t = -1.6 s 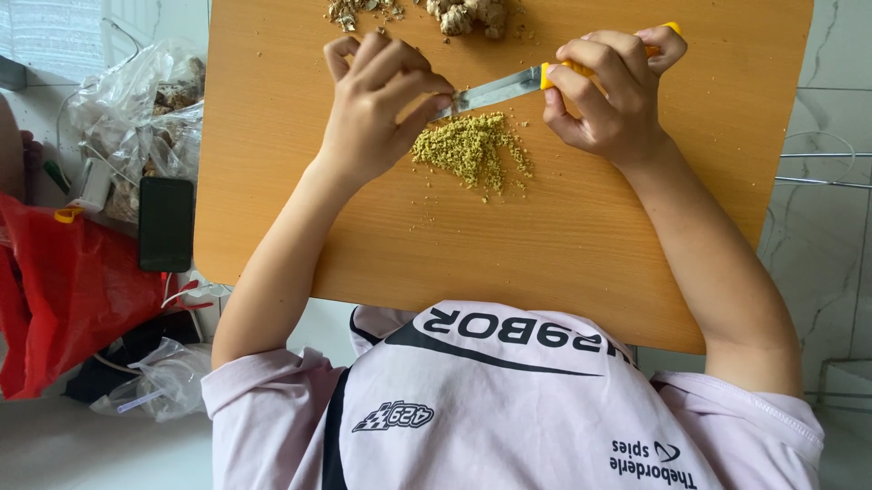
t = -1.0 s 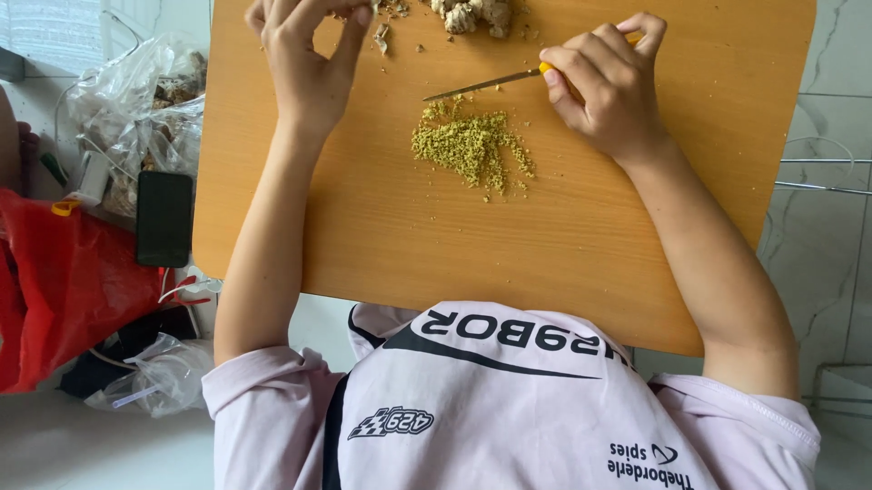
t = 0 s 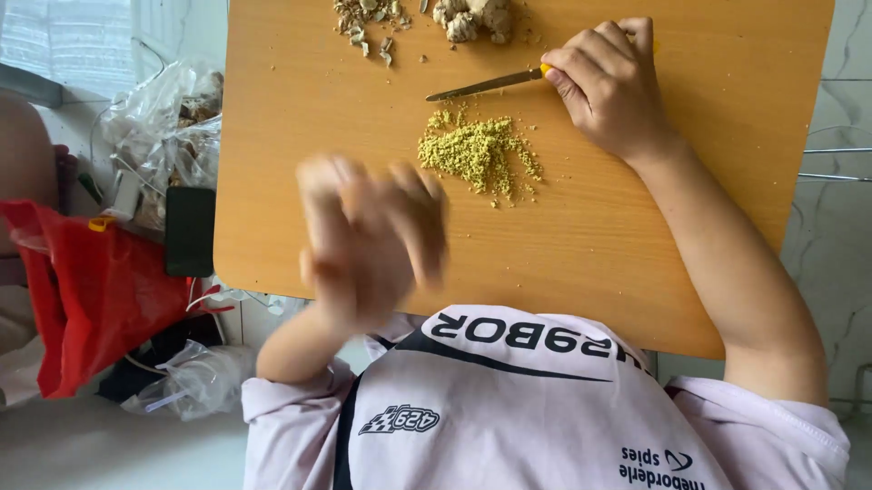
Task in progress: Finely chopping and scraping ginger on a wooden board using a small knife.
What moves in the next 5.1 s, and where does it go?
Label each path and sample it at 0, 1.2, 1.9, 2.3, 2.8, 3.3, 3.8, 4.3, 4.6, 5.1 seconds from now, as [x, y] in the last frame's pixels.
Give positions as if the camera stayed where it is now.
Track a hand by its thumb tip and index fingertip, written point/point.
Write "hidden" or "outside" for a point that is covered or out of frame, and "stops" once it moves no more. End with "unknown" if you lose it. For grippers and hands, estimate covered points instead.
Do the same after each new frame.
small knife with yellow handle: [537, 73] [526, 102] [520, 102] [520, 103] [520, 110] [520, 109] [521, 106] [520, 107] [521, 115] [520, 119]
left hand: [305, 263]/[370, 210] [392, 456]/[456, 366] [448, 109]/[434, 111] [445, 108]/[429, 114] [441, 104]/[428, 113] [441, 109]/[429, 114] [448, 110]/[425, 107] [442, 110]/[425, 114] stops
right hand: [542, 63]/[549, 64] [534, 97]/[535, 94] [529, 94]/[530, 91] [531, 93]/[528, 96] [539, 95]/[530, 102] [535, 95]/[530, 98] [533, 94]/[535, 97] [525, 98]/[529, 93] [532, 102]/[531, 100] [526, 108]/[533, 105]

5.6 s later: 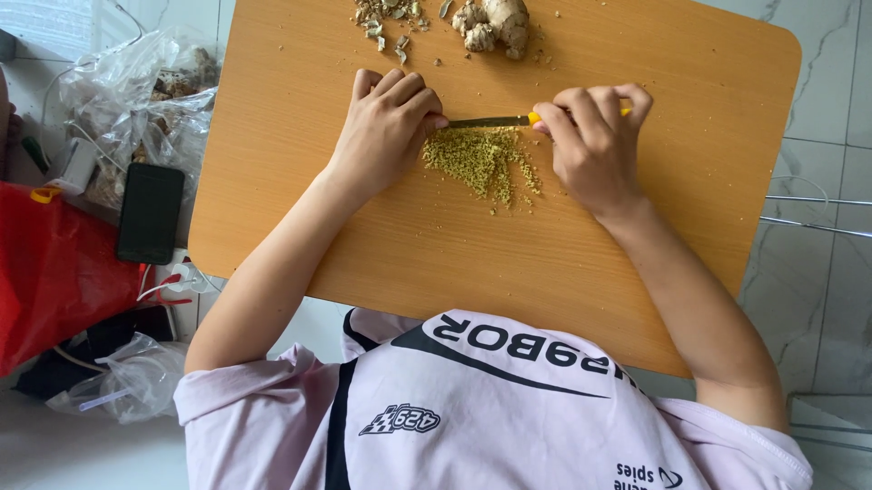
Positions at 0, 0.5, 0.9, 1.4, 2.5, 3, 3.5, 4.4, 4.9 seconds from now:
right hand: [535, 105]/[541, 112] [541, 103]/[544, 115] [538, 107]/[545, 116] [531, 116]/[543, 117] [531, 119]/[540, 119] [532, 117]/[540, 120] [530, 117]/[541, 119] [527, 122]/[543, 127] [535, 111]/[543, 118]

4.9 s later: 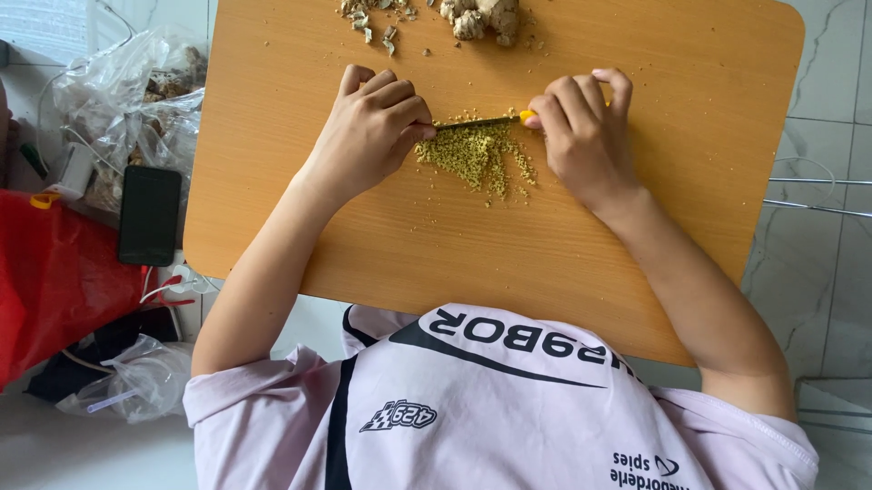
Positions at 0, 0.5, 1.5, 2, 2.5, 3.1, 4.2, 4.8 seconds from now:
left hand: [436, 123]/[421, 126] [435, 120]/[424, 127] [437, 116]/[418, 117] [429, 109]/[413, 112] [431, 105]/[417, 109] [432, 111]/[416, 118] [427, 127]/[422, 128] [418, 115]/[414, 121]

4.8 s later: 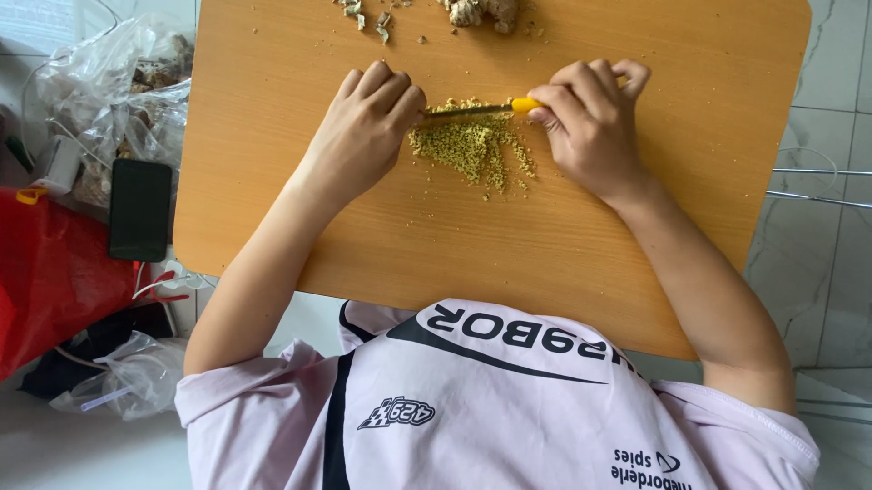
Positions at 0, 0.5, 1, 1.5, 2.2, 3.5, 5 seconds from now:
small knife with yellow handle: [510, 106] [511, 104] [507, 94] [512, 90] [512, 82] [514, 79] [517, 72]
left hand: [413, 105]/[409, 111] [414, 110]/[409, 113] [407, 102]/[408, 105] [423, 90]/[406, 97] [418, 69]/[406, 80] [422, 74]/[413, 85] [405, 63]/[414, 64]
right hand: [526, 99]/[535, 98] [526, 93]/[533, 95] [526, 84]/[528, 87] [532, 84]/[537, 76] [532, 82]/[537, 73] [529, 69]/[539, 66] [539, 67]/[541, 62]

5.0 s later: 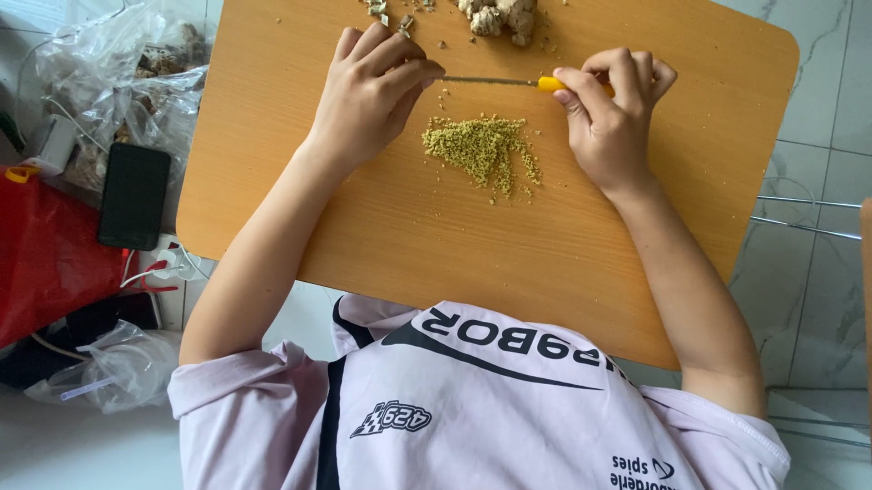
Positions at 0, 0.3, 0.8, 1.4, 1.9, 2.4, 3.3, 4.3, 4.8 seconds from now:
small knife with yellow handle: [535, 83] [527, 95] [532, 106] [525, 118] [524, 115] [522, 117] [519, 123] [518, 115] [519, 110]
left hand: [430, 66]/[439, 68] [428, 95]/[434, 96] [431, 105]/[438, 112] [420, 116]/[425, 126] [418, 119]/[426, 128] [426, 121]/[425, 129] [418, 133]/[418, 142] [418, 131]/[421, 134] [413, 120]/[426, 121]
right hand: [555, 80]/[557, 76] [543, 88]/[542, 85] [552, 99]/[551, 97] [542, 111]/[544, 106] [536, 109]/[542, 107] [532, 110]/[541, 111] [534, 115]/[541, 116] [527, 109]/[533, 107] [527, 107]/[534, 105]

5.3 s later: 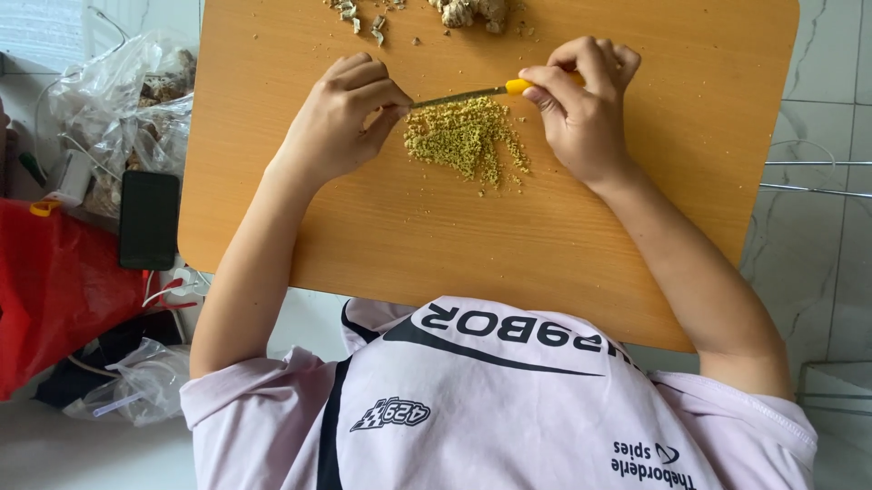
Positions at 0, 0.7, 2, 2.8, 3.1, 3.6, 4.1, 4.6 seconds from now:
small knife with yellow handle: [504, 88] [510, 86] [508, 100] [508, 118] [503, 113] [504, 99] [503, 95] [509, 88]
left hand: [406, 100]/[403, 108] [415, 96]/[410, 100] [413, 116]/[411, 118] [409, 127]/[408, 140] [404, 124]/[404, 138] [403, 113]/[407, 125] [400, 111]/[404, 124] [411, 90]/[412, 101]
right hand: [518, 85]/[521, 72] [528, 80]/[527, 72] [524, 93]/[532, 86] [533, 105]/[528, 106] [533, 95]/[524, 109] [528, 83]/[526, 92] [523, 82]/[525, 90] [530, 76]/[530, 82]

